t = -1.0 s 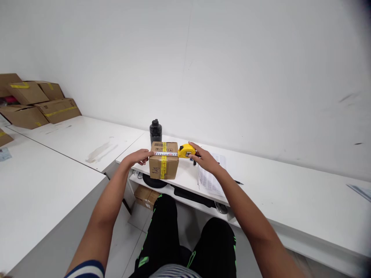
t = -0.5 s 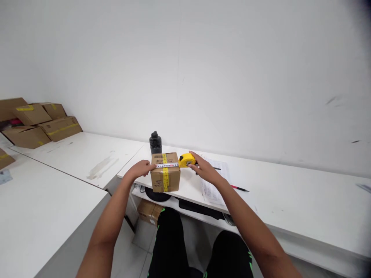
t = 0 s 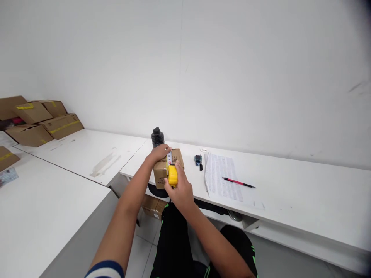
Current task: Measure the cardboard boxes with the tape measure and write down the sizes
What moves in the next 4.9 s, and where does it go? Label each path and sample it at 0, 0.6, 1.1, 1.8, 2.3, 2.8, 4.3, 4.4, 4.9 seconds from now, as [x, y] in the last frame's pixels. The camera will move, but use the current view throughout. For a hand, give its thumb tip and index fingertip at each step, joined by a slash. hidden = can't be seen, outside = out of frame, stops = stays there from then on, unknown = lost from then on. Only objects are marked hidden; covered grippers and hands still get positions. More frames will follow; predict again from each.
small cardboard box with yellow tape: [166, 168] [166, 168] [168, 168] [159, 179] [164, 171] [166, 167] [177, 164] stops
yellow tape measure: [172, 175] [169, 172] [185, 177] [182, 171] [188, 163] [181, 152] [187, 154] [192, 155] [203, 155]
right hand: [167, 178]/[172, 162] [164, 177]/[167, 160] [181, 180]/[191, 167] [185, 167]/[180, 168] [188, 162]/[188, 162] [179, 158]/[182, 151] [189, 161]/[180, 151] [195, 160]/[185, 150] [206, 161]/[197, 150]

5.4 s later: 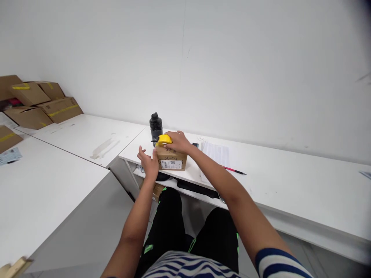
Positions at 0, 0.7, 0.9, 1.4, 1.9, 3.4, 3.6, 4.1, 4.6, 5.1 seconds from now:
yellow tape measure: [164, 140] [207, 176] [222, 169] [224, 146] [223, 152] [223, 152] [223, 153] [224, 153] [223, 153] [207, 156]
red and black pen: [234, 171] [234, 171] [231, 162] [242, 206] [258, 160] [256, 159] [256, 160] [257, 160] [258, 158] [222, 159]
stack of printed paper sheets: [215, 162] [215, 162] [215, 162] [224, 176] [221, 188] stops
left hand: [154, 150]/[141, 146] [212, 183]/[205, 174] [225, 178]/[219, 167] [228, 154]/[221, 145] [227, 158]/[220, 149] [228, 158]/[219, 149] [228, 158]/[219, 148] [229, 158]/[220, 145] [229, 159]/[222, 145] [213, 163]/[200, 144]
right hand: [165, 145]/[164, 138] [239, 169]/[240, 162] [242, 166]/[239, 166] [238, 195]/[232, 189] [246, 151]/[243, 157] [244, 156]/[249, 163] [245, 156]/[249, 163] [246, 156]/[250, 164] [249, 155]/[247, 162] [237, 153]/[244, 141]

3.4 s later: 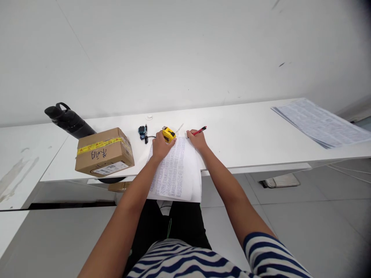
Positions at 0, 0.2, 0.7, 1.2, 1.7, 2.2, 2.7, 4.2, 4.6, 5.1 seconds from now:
yellow tape measure: [169, 134] [169, 135] [169, 135] [169, 136] [121, 174] [106, 199] [143, 153] [102, 185] [104, 184] [103, 177]
red and black pen: [198, 132] [198, 133] [199, 132] [199, 131] [163, 148] stops
left hand: [175, 139]/[165, 132] [175, 139]/[165, 131] [175, 139]/[164, 128] [175, 141]/[165, 128] [120, 191]/[115, 153] [78, 221]/[91, 181] [6, 174]/[19, 179] [98, 132]/[101, 137] [101, 134]/[104, 138] [102, 134]/[104, 139]
right hand: [188, 132]/[193, 138] [189, 131]/[193, 138] [190, 131]/[194, 138] [192, 129]/[192, 136] [176, 135]/[179, 120] [122, 192]/[97, 183] [143, 165]/[140, 148] [95, 196]/[95, 173] [99, 194]/[98, 171] [94, 189]/[100, 164]

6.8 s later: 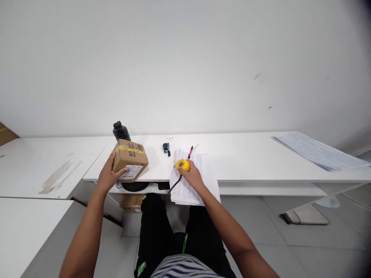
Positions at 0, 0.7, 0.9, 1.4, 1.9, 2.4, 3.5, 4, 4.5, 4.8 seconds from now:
small cardboard box with yellow tape: [130, 160] [150, 162] [151, 154] stops
yellow tape measure: [183, 165] [159, 136] [136, 143] [144, 148] [176, 152] [150, 149] [180, 178] [186, 166] stops
red and black pen: [190, 152] [190, 152] [190, 152] [190, 152] [190, 152] [190, 152] [190, 152] [191, 152] [217, 150] [214, 150]
left hand: [128, 166]/[115, 150] [143, 167]/[136, 158] [136, 160]/[126, 153] [143, 158]/[139, 152] [143, 157]/[140, 151] [143, 159]/[139, 153] [185, 184]/[166, 168] [188, 164]/[181, 158] [186, 162]/[182, 154] [187, 162]/[183, 154]
right hand: [178, 167]/[184, 160] [154, 140]/[160, 128] [136, 149]/[133, 136] [143, 153]/[138, 141] [176, 156]/[172, 144] [150, 154]/[150, 139] [184, 177]/[179, 173] [195, 149]/[189, 148] [211, 146]/[210, 146] [206, 149]/[204, 149]

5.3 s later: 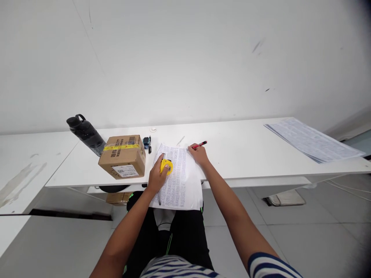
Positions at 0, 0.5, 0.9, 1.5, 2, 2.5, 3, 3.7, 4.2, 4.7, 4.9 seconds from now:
yellow tape measure: [166, 166] [167, 166] [166, 166] [167, 166] [167, 166] [167, 166] [168, 168] [128, 182] [160, 147] [146, 144] [145, 143]
red and black pen: [198, 145] [199, 144] [200, 145] [200, 144] [200, 144] [200, 144] [157, 164] stops
left hand: [166, 165]/[162, 154] [167, 166]/[162, 156] [167, 167]/[161, 159] [167, 166]/[163, 154] [167, 165]/[163, 156] [167, 166]/[162, 159] [169, 169]/[166, 156] [107, 179]/[116, 172] [80, 151]/[83, 156] [102, 151]/[103, 155] [99, 150]/[101, 155]
right hand: [189, 148]/[189, 151] [189, 148]/[190, 151] [190, 147]/[191, 150] [191, 147]/[191, 150] [191, 148]/[192, 151] [192, 148]/[193, 151] [189, 151]/[190, 140] [132, 191]/[124, 173] [160, 153]/[160, 137] [147, 148]/[144, 134] [148, 150]/[148, 135]

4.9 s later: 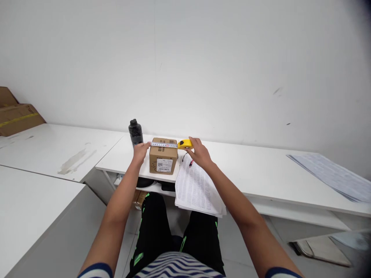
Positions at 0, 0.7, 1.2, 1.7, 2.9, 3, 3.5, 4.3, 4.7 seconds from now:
small cardboard box with yellow tape: [163, 156] [163, 156] [163, 156] [163, 156] [157, 168] [156, 168] [159, 164] stops
yellow tape measure: [185, 144] [166, 162] [167, 161] [165, 143] [155, 151] [146, 151] [166, 151] [147, 152] [169, 153]
left hand: [150, 142]/[149, 146] [166, 137]/[163, 141] [165, 136]/[163, 141] [166, 140]/[164, 143] [142, 155]/[139, 151] [150, 164]/[139, 155] [149, 163]/[143, 155] stops
right hand: [187, 150]/[187, 138] [163, 166]/[165, 153] [163, 164]/[166, 152] [162, 145]/[165, 139] [153, 154]/[150, 144] [147, 156]/[142, 144] [167, 155]/[162, 141] [151, 157]/[141, 145] [171, 157]/[164, 145]

